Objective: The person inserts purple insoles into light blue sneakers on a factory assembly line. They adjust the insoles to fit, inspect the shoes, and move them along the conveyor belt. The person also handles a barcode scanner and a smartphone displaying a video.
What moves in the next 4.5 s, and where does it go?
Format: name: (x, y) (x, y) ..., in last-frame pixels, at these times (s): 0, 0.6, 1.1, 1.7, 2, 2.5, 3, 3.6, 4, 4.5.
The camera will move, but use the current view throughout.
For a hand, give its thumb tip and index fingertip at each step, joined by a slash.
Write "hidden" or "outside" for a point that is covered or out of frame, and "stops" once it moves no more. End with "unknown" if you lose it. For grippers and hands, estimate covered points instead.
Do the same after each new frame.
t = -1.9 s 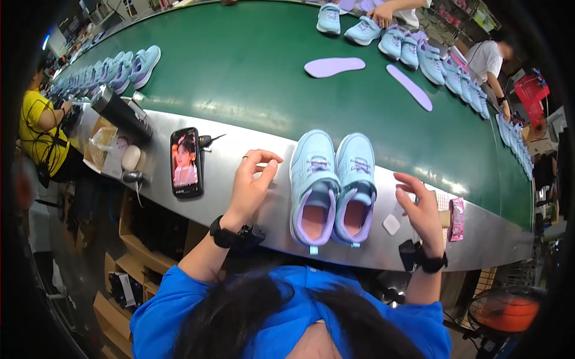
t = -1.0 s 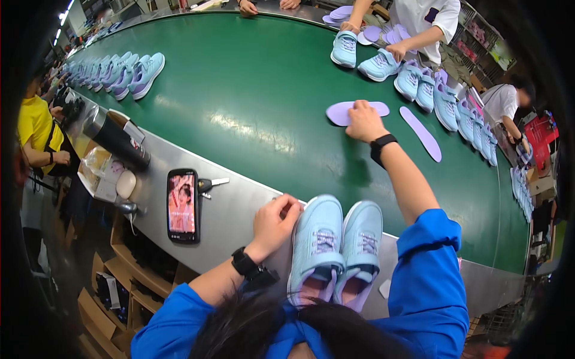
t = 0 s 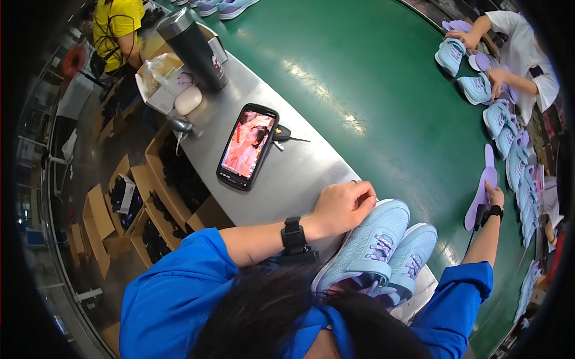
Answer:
purple insole: (480, 197) (462, 229) outside (301, 314) (354, 315) (356, 316) (373, 325) (372, 335) (368, 334) (371, 328)
purple insole: (490, 162) (492, 251) (359, 351) (329, 338) (331, 345) (338, 345) (338, 344) (355, 353) outside (389, 341)
light blue sneaker: (404, 265) (404, 265) (404, 265) (404, 265) (407, 269) (408, 270) (415, 275) (413, 285) (409, 290) (413, 285)
left hand: (374, 199)/(370, 200) (351, 165)/(355, 165) (348, 318)/(392, 306) (372, 277)/(373, 270) (386, 305)/(392, 297) (391, 300)/(404, 299) (392, 315)/(394, 307) (408, 318)/(414, 312) (403, 322)/(408, 315) (397, 319)/(400, 312)
right hand: (487, 182)/(494, 191) (502, 247)/(510, 240) (383, 336)/(386, 334) (343, 330)/(350, 325) (348, 333)/(354, 330) (354, 335)/(361, 327) (355, 335)/(361, 329) (369, 347)/(374, 345) (407, 357)/(417, 352) (379, 335)/(403, 334)

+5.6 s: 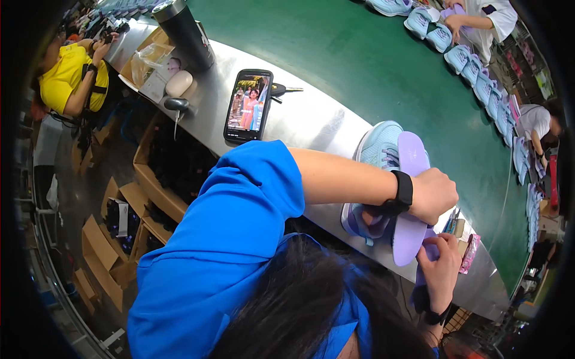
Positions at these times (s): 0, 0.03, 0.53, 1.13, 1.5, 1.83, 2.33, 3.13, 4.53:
purple insole: (428, 256) (427, 255) (428, 251) (431, 241) (434, 244) (432, 246) (431, 239) (430, 237) hidden
right hand: (423, 249)/(431, 242) (423, 248)/(431, 241) (422, 243)/(439, 230) (424, 239)/(438, 228) (426, 244)/(435, 237) (427, 245)/(442, 236) (424, 235)/(437, 228) (425, 232)/(429, 231) (432, 238)/(433, 236)

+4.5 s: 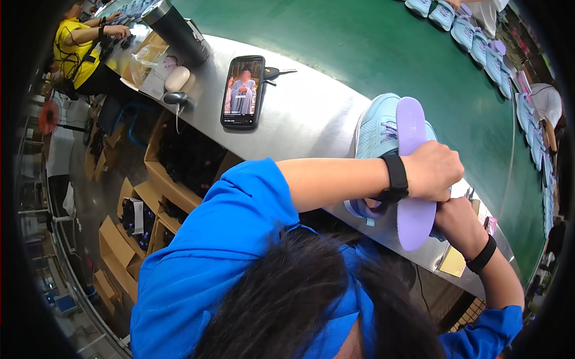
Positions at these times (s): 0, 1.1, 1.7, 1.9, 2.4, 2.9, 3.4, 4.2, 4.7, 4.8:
purple insole: (414, 172) (419, 176) (359, 245) (377, 247) (377, 261) (499, 240) (449, 230) (421, 207) (395, 209) (395, 207)
purple insole: hidden hidden hidden (433, 225) (443, 217) stops
light blue sneaker: (375, 148) (375, 148) (375, 148) (375, 148) (375, 148) (395, 166) (388, 161) (352, 165) (347, 167) (346, 166)
light blue sneaker: (431, 148) (435, 153) (429, 171) stops
left hand: (440, 188)/(437, 180) (450, 193)/(445, 183) (431, 225)/(421, 222) (429, 161)/(425, 170) (389, 139)/(396, 159) (397, 183)/(399, 176) (387, 173)/(390, 166) (383, 171)/(385, 165) (381, 164)/(379, 157) (382, 166)/(379, 159)
right hand: (439, 218)/(440, 216) (436, 209)/(435, 203) (434, 210)/(435, 211) (438, 227)/(437, 216) (360, 262)/(398, 223) (497, 242)/(504, 226) (452, 243)/(461, 211) (406, 238)/(431, 202) (396, 234)/(407, 211) (393, 227)/(405, 206)

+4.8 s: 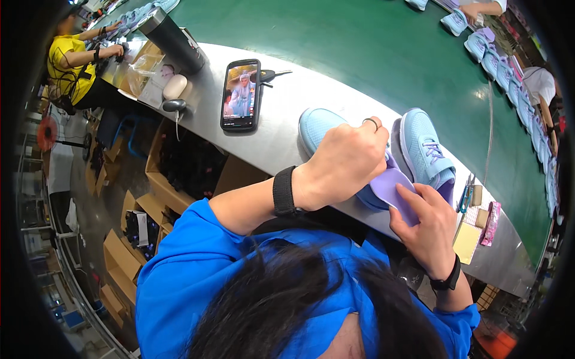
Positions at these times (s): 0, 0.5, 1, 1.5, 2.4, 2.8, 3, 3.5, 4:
left hand: (378, 152)/(375, 145) (378, 154)/(375, 146) (375, 162)/(375, 151) (378, 162)/(373, 154) (381, 165)/(376, 158) (381, 166)/(377, 158) (384, 167)/(379, 157) (381, 162)/(378, 152) (379, 163)/(374, 158)
right hand: (396, 212)/(405, 189) (385, 207)/(401, 175) (384, 202)/(395, 189) (398, 216)/(411, 201) (386, 199)/(390, 195) (380, 202)/(385, 201) (386, 201)/(389, 201) (392, 198)/(394, 200) (401, 197)/(395, 196)

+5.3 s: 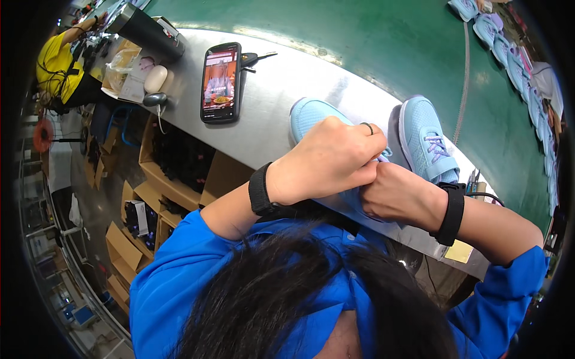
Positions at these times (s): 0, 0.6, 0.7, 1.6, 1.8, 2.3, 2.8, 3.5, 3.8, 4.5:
purple insole: hidden hidden hidden (349, 173) (354, 181) hidden hidden outside stops
purple insole: (444, 211) (444, 211) (444, 211) (444, 211) (435, 201) (389, 156) outside outside stops
light blue sneaker: (334, 151) (337, 154) (337, 153) (348, 140) (361, 141) (351, 113) outside outside stops
light blue sneaker: (429, 145) (429, 145) (429, 145) (429, 145) (427, 159) (396, 156) outside outside stops
light blue sneaker: hidden hidden hidden outside outside outside outside outside outside (434, 41)
light blue sneaker: hidden hidden hidden outside outside outside outside outside outside (435, 79)
left hand: (369, 159)/(370, 151) (373, 154)/(370, 147) (372, 154)/(370, 147) (360, 149)/(370, 139) (366, 162)/(376, 148) (360, 208)/(361, 171) outside (420, 75)/(417, 80) (417, 93)/(415, 94) (447, 125)/(451, 126)
right hand: (379, 197)/(386, 197) (374, 196)/(381, 196) (371, 194)/(379, 194) (446, 191)/(457, 165) (435, 187)/(449, 161) (410, 195)/(418, 168) (403, 176)/(407, 156) outside/(430, 1) outside (485, 74)/(484, 58)

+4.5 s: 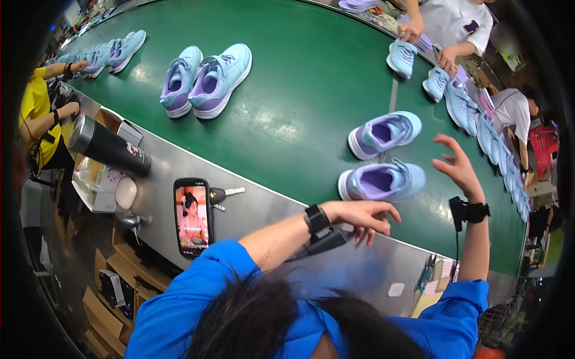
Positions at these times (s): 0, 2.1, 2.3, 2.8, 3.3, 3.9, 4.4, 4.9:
light blue sneaker: (385, 135) (317, 246) (315, 257) (326, 256) (339, 258) (266, 103) (236, 103) (236, 103)
light blue sneaker: (382, 182) (386, 274) (373, 279) (371, 271) (378, 279) (326, 137) (300, 113) (300, 113)
small white square pad: (396, 289) (396, 289) (396, 289) (396, 289) (403, 297) (438, 306) (437, 305) (442, 321)
left hand: (390, 229)/(397, 222) (282, 310)/(287, 277) (292, 312)/(302, 287) (313, 307)/(310, 272) (336, 335)/(355, 316) (305, 211)/(302, 168) (405, 320)/(418, 304) (411, 225)/(412, 223)
right hand: (435, 163)/(436, 142) (379, 310)/(411, 287) (365, 316)/(398, 296) (389, 309)/(389, 282) (397, 302)/(408, 291) (437, 299)/(444, 301) (433, 298)/(444, 299) (368, 293)/(383, 283)

